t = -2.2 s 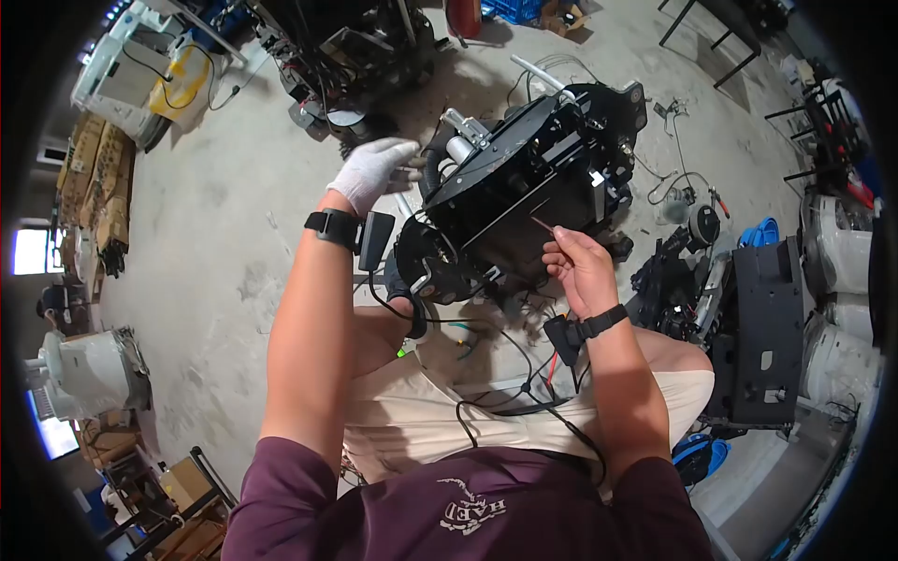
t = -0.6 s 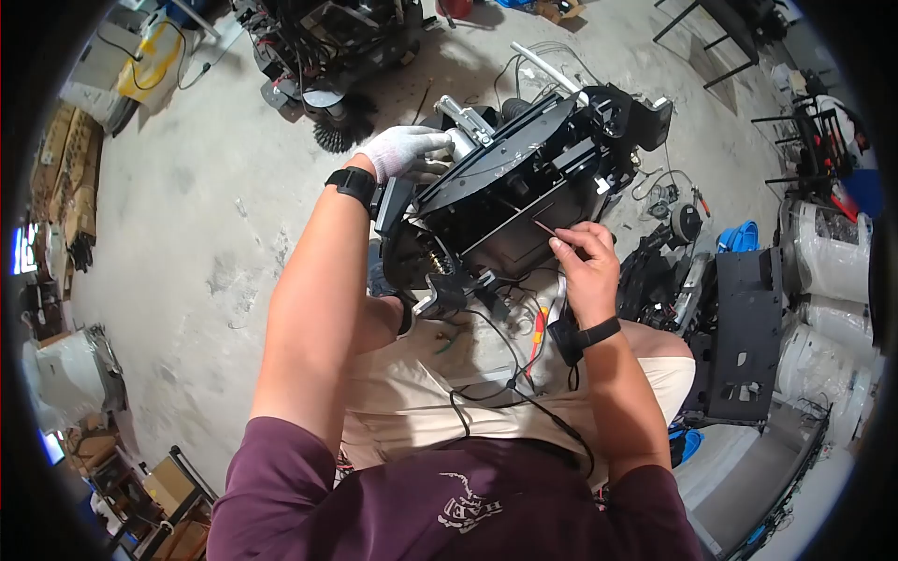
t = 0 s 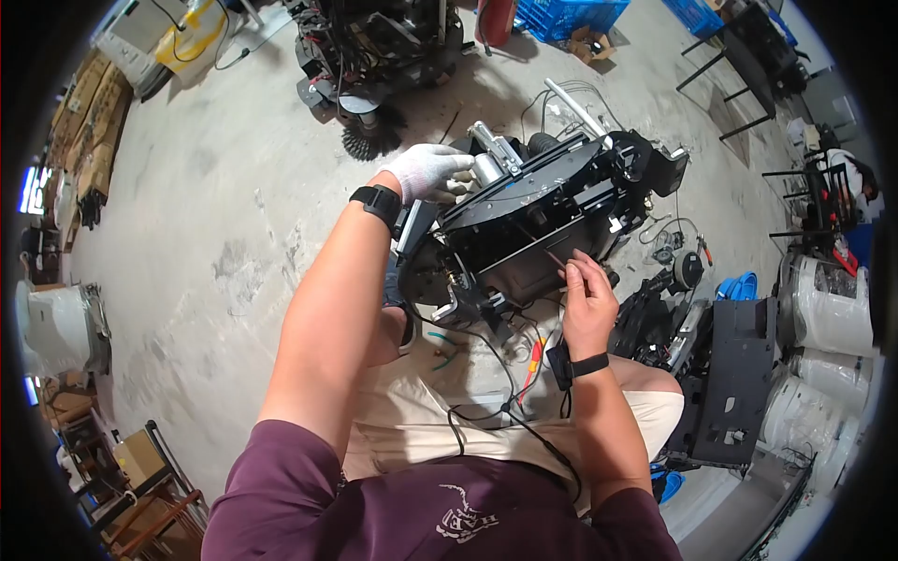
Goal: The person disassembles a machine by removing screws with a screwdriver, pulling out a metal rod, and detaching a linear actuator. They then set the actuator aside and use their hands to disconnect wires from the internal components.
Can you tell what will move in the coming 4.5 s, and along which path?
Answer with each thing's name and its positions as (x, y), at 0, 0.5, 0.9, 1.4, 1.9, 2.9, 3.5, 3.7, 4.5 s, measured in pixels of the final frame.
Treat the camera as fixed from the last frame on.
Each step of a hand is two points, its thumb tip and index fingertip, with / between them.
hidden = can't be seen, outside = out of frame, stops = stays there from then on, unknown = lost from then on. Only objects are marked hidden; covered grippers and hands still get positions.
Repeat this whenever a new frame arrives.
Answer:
left hand: (471, 160)/(471, 163) (464, 150)/(459, 151) (460, 151)/(455, 152) (464, 154)/(458, 153) (464, 152)/(460, 152) (463, 151)/(457, 156) stops
right hand: (572, 267)/(570, 257) (565, 270)/(570, 248) (563, 266)/(553, 269) (565, 262)/(563, 255) (559, 270)/(561, 257) (595, 261)/(577, 266) (561, 278)/(569, 259) (571, 268)/(559, 271) (577, 262)/(569, 260)

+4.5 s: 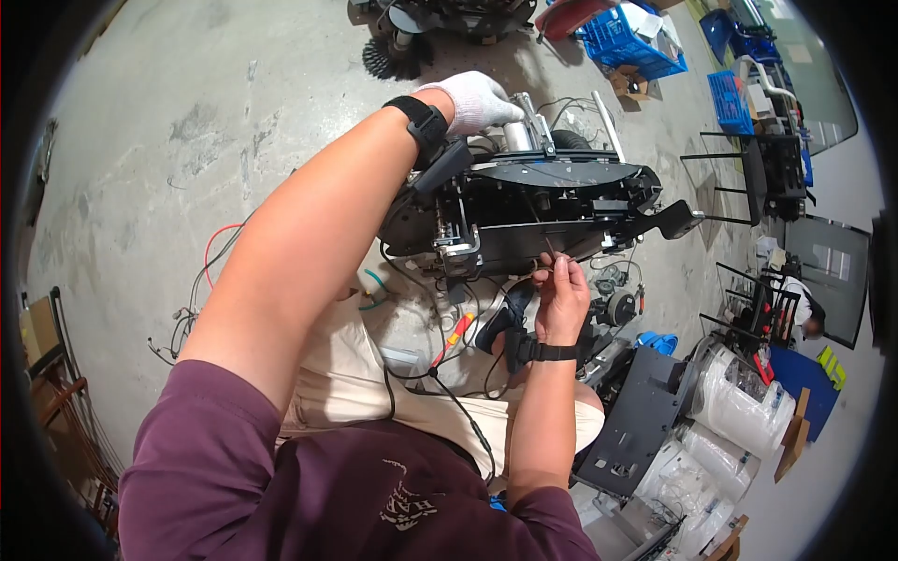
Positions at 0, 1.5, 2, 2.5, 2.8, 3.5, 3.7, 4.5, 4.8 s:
silver linear actuator: (523, 130) (524, 135) (513, 108) (483, 85) (468, 39) hidden hidden hidden outside
thin brown hex key: (551, 250) (545, 254) (545, 254) (556, 256) (583, 273) (674, 342) hidden hidden hidden
left hand: (524, 120)/(505, 118) (526, 129)/(512, 138) (515, 98)/(502, 104) (469, 59)/(467, 76) (438, 20)/(442, 31) unknown
right hand: (566, 259)/(555, 253) (544, 274)/(546, 261) (546, 270)/(553, 260) (568, 271)/(566, 264) (598, 297)/(595, 288) (693, 390)/(695, 377) (708, 419)/(707, 408) unknown

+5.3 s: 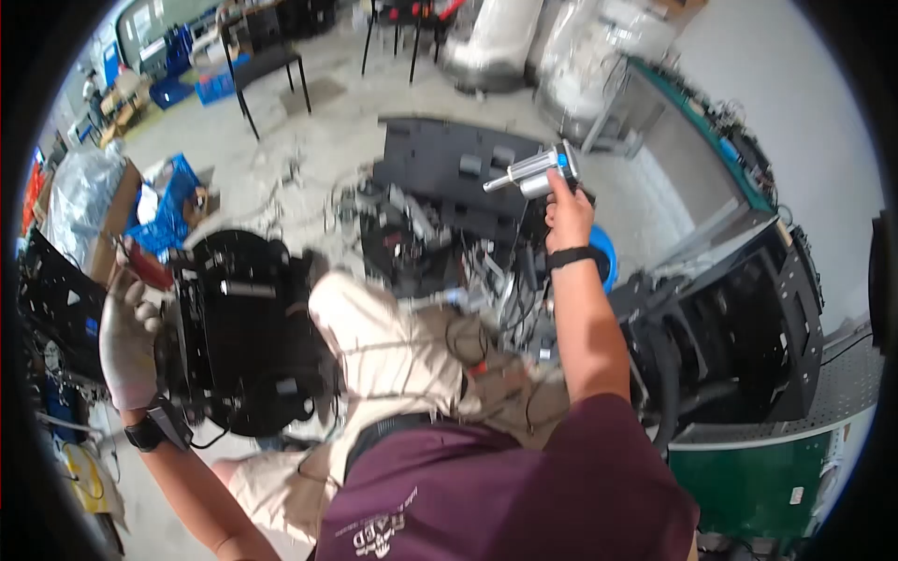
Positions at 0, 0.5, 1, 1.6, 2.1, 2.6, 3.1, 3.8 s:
silver linear actuator: (539, 171) (501, 343) hidden hidden hidden hidden hidden hidden
thin brown hex key: hidden hidden hidden (307, 194) (218, 289) (213, 297) (209, 304) (218, 306)
left hand: (120, 298)/(130, 265) (137, 407)/(136, 390) (153, 405)/(155, 398) (180, 407)/(183, 402) (176, 409)/(185, 408) (167, 364)/(173, 357) (197, 350)/(209, 352) (185, 348)/(199, 344)
right hand: (552, 172)/(556, 185) (509, 329)/(511, 342) (515, 265)/(513, 264) (285, 138)/(282, 127) (224, 294)/(222, 295) (194, 357)/(196, 348) (209, 354)/(213, 349) (212, 353)/(216, 349)

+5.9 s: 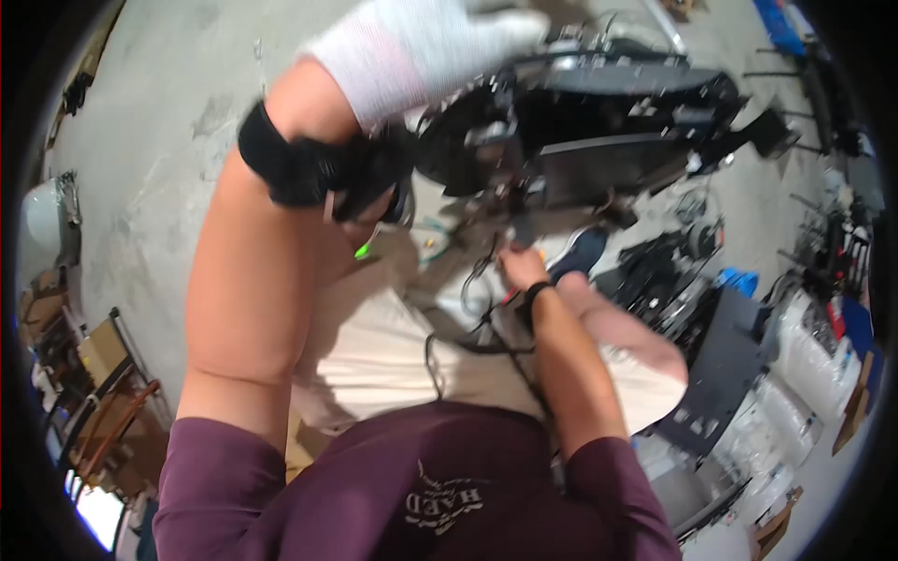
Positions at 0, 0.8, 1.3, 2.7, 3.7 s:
left hand: (525, 19)/(514, 19) outside unknown

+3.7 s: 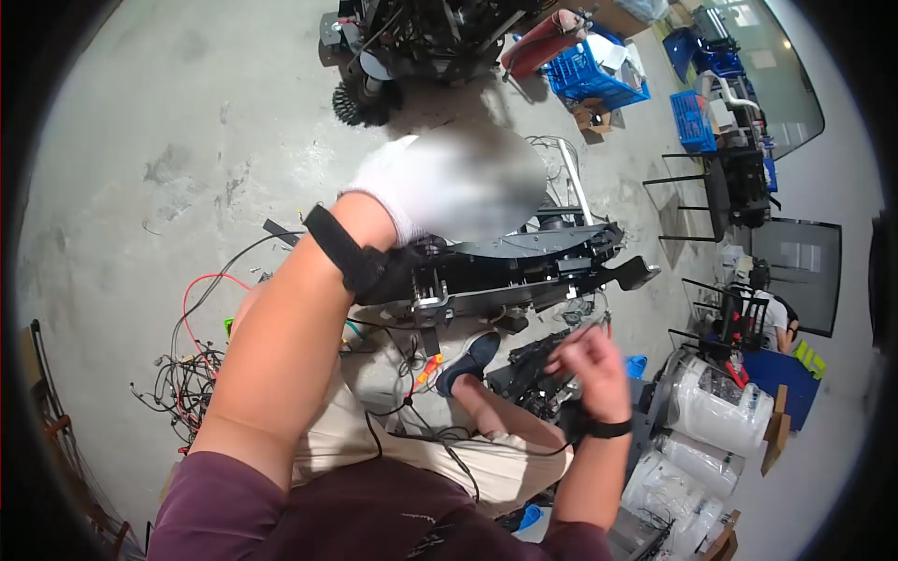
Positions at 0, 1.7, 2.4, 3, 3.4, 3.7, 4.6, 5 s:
long brown hex key: hidden hidden hidden hidden hidden hidden (167, 165) (520, 121)
left hand: (480, 176)/(457, 169) (133, 89)/(188, 58) (207, 340)/(214, 337) (297, 379)/(308, 382) (327, 357)/(328, 356) (318, 358)/(319, 361) (182, 190)/(200, 184) (552, 177)/(547, 194)
right hand: (564, 347)/(564, 341) (532, 416)/(536, 405) (433, 360)/(428, 361) (401, 365)/(397, 367) (401, 370)/(398, 371) (401, 370)/(398, 371) (453, 396)/(449, 385) (559, 406)/(563, 392)

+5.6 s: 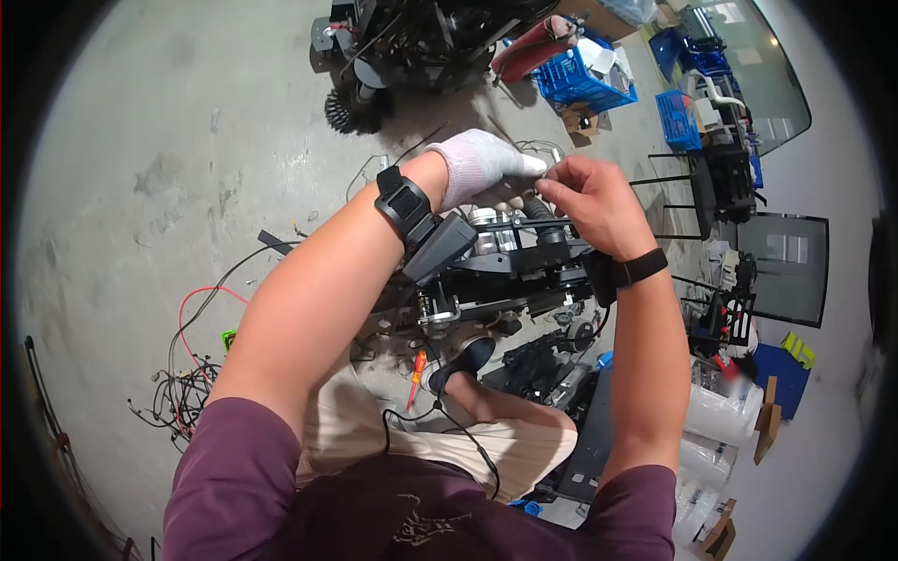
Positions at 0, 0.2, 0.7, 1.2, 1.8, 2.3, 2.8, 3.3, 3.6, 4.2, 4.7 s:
long brown hex key: (502, 186) (495, 190) (495, 195) (497, 194) (496, 211) (493, 216) (490, 222) (488, 228) (493, 229) (503, 233) (509, 247)
black machine assembly: (502, 269) (502, 269) (502, 269) (502, 269) (502, 269) (487, 278) (478, 285) (481, 284) (482, 293) (494, 288) (496, 291)
left hand: (544, 167)/(529, 185) (498, 174)/(483, 166) (475, 186)/(480, 180) (474, 175)/(480, 168) (491, 216)/(468, 199) (490, 222)/(474, 206) (491, 224)/(466, 214) (485, 230)/(453, 224) (481, 251)/(451, 255) (488, 238)/(467, 233) (489, 254)/(478, 249)
right hand: (543, 187)/(551, 191) (531, 206)/(538, 209) (523, 213)/(528, 213) (524, 218)/(528, 215) (522, 226)/(522, 222) (523, 232)/(524, 228) (521, 236)/(523, 231) (514, 240)/(515, 237) (511, 242)/(511, 236) (527, 234)/(524, 225) (520, 243)/(525, 236)

